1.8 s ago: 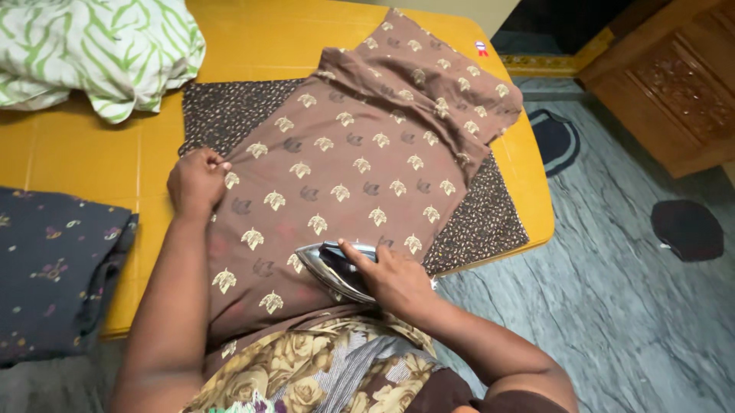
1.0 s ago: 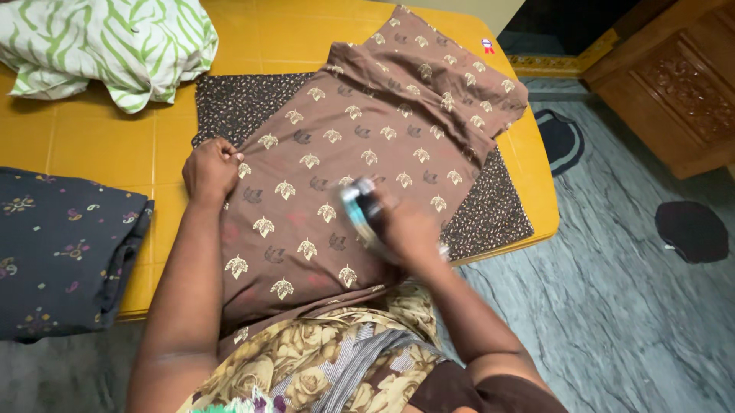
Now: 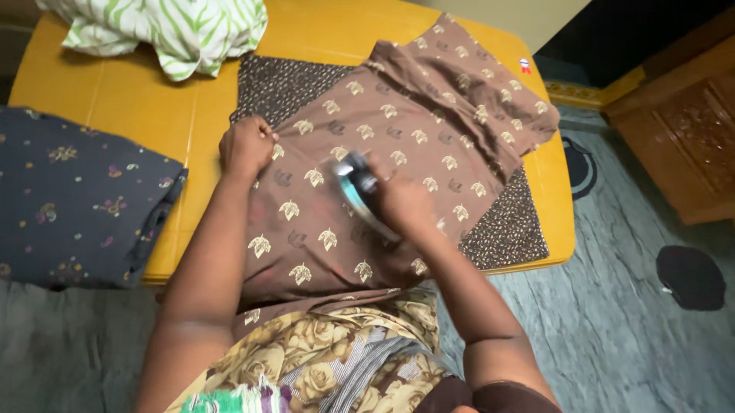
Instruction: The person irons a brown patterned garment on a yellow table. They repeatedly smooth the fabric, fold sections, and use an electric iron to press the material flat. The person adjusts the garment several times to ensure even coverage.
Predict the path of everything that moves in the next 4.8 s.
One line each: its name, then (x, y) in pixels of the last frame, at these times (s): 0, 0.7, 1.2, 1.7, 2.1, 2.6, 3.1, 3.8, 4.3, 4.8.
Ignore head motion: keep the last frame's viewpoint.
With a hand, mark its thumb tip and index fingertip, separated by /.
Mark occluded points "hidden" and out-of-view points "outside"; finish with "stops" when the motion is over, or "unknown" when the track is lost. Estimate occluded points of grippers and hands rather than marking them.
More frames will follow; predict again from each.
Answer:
chrome and black electric iron: (365, 195) (393, 115) (320, 238) (453, 173) (380, 235) (446, 186) (360, 233) (442, 146) (323, 212) (364, 129)
brown leaf-patterned garment: (385, 170) (360, 175) (381, 166) (377, 173) (386, 169) (380, 178) (385, 169) (379, 168) (384, 156) (366, 178)
right hand: (387, 187)/(371, 157) (410, 103)/(407, 73) (349, 230)/(324, 200) (477, 162)/(475, 132) (406, 234)/(392, 206) (473, 180)/(466, 149) (387, 245)/(378, 205) (463, 139)/(460, 111) (358, 206)/(337, 172) (389, 115)/(377, 82)

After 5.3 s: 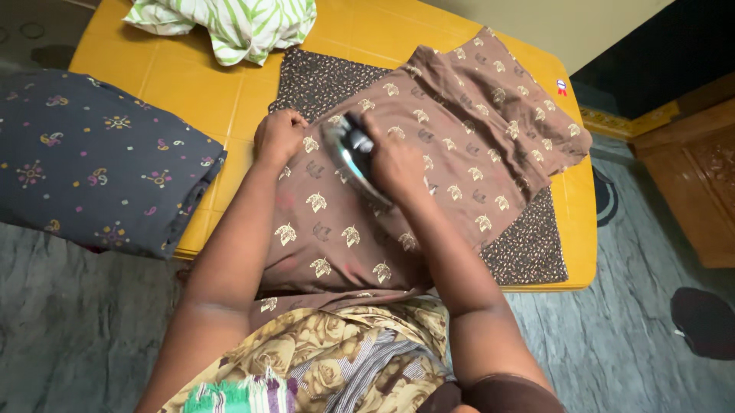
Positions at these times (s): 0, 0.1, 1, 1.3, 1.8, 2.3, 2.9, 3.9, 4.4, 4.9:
chrome and black electric iron: (356, 155) (377, 132) (397, 226) (508, 193) (413, 249) (516, 206) (365, 235) (358, 249) (498, 221) (405, 268)
brown leaf-patterned garment: (423, 166) (395, 186) (411, 168) (410, 175) (418, 176) (410, 181) (421, 179) (415, 179) (418, 185) (420, 182)
left hand: (302, 127)/(304, 127) (301, 126)/(305, 126) (312, 135)/(307, 133) (314, 133)/(309, 132) (312, 135)/(307, 132) (315, 136)/(309, 134) stops
right hand: (382, 148)/(366, 115) (398, 119)/(392, 89) (426, 225)/(409, 191) (527, 188)/(531, 160) (433, 255)/(420, 220) (533, 203)/(534, 176) (385, 228)/(363, 193) (386, 249)/(366, 213) (511, 215)/(512, 185) (412, 277)/(402, 237)

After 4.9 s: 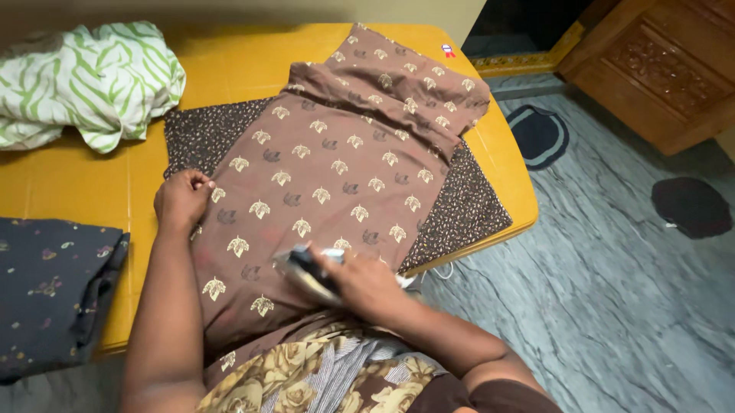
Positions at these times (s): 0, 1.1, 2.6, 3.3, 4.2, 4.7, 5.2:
chrome and black electric iron: (315, 273) (542, 172) (532, 164) stops
brown leaf-patterned garment: (335, 179) (336, 190) (347, 179) (342, 194) (300, 207) (300, 211) (309, 215)
left hand: (213, 184)/(206, 183) (237, 183)/(215, 177) (305, 137)/(293, 132) (249, 105)/(251, 81) (140, 185)/(125, 178) (344, 304)/(331, 283) (360, 324)/(353, 303)
right hand: (342, 275)/(315, 242) (530, 185)/(557, 184) (441, 191)/(456, 173) (433, 199)/(450, 171) (331, 328)/(318, 313) (437, 172)/(462, 146) (442, 174)/(448, 160)

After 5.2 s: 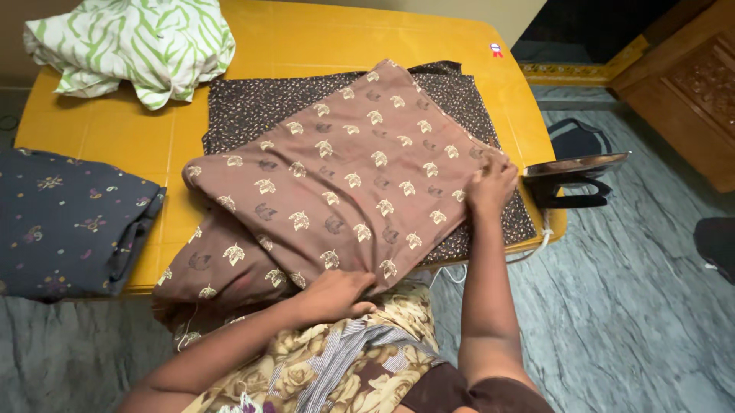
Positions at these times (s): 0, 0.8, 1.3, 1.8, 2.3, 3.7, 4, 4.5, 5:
chrome and black electric iron: (571, 181) (570, 176) (534, 150) (355, 229) (450, 151) (357, 233) (397, 154) (381, 166) (365, 138)
brown leaf-patterned garment: (339, 195) (335, 190) (330, 195) (331, 186) (324, 189) (327, 185) (323, 192) (328, 198) (331, 194)
left hand: (373, 307)/(369, 285) (356, 257)/(353, 222) (315, 248)/(267, 200) (312, 253)/(262, 205) (312, 252)/(267, 208) (338, 302)/(353, 295) (336, 303)/(352, 296) (301, 226)/(264, 192) (302, 236)/(261, 200)
right hand: (475, 176)/(483, 162) (551, 197)/(586, 193) (530, 175)/(538, 165) (373, 222)/(356, 198) (461, 142)/(457, 117) (382, 225)/(368, 197) (410, 146)/(397, 119) (394, 163)/(403, 129) (377, 126)/(364, 104)

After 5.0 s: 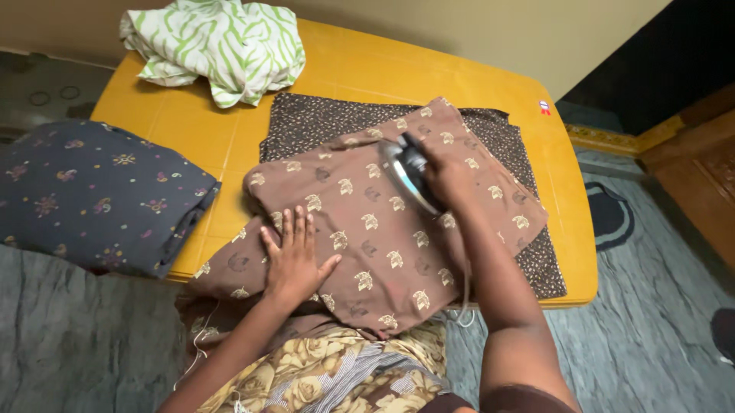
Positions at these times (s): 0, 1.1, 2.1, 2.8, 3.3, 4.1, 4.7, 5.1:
chrome and black electric iron: (410, 171) (427, 138) (446, 123) (395, 198) (478, 177) (520, 215) (388, 223) (433, 160)
left hand: (338, 256)/(306, 213) (320, 212)/(282, 173) stops
right hand: (429, 165)/(421, 142) (443, 132)/(442, 105) (459, 115)/(460, 89) (416, 191)/(408, 169) (490, 174)/(502, 146) (531, 216)/(544, 191) (409, 220)/(402, 190) (451, 156)/(450, 130)

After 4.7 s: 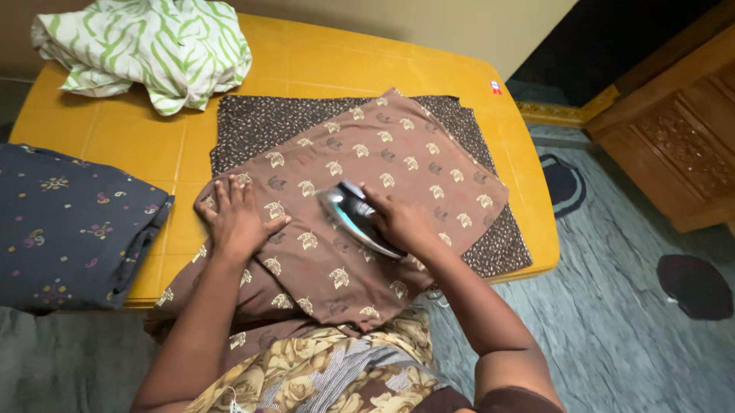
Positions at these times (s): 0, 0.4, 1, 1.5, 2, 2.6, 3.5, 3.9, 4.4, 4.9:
chrome and black electric iron: (359, 218) (398, 150) (315, 195) (409, 123) (350, 231) (456, 177) (496, 201) (390, 227) (481, 177) (373, 214)
right hand: (380, 212)/(370, 183) (415, 143)/(411, 117) (336, 185)/(325, 159) (424, 116)/(423, 91) (373, 226)/(362, 197) (466, 173)/(471, 147) (512, 197)/(519, 174) (411, 226)/(406, 195) (491, 173)/(498, 145) (396, 206)/(387, 180)

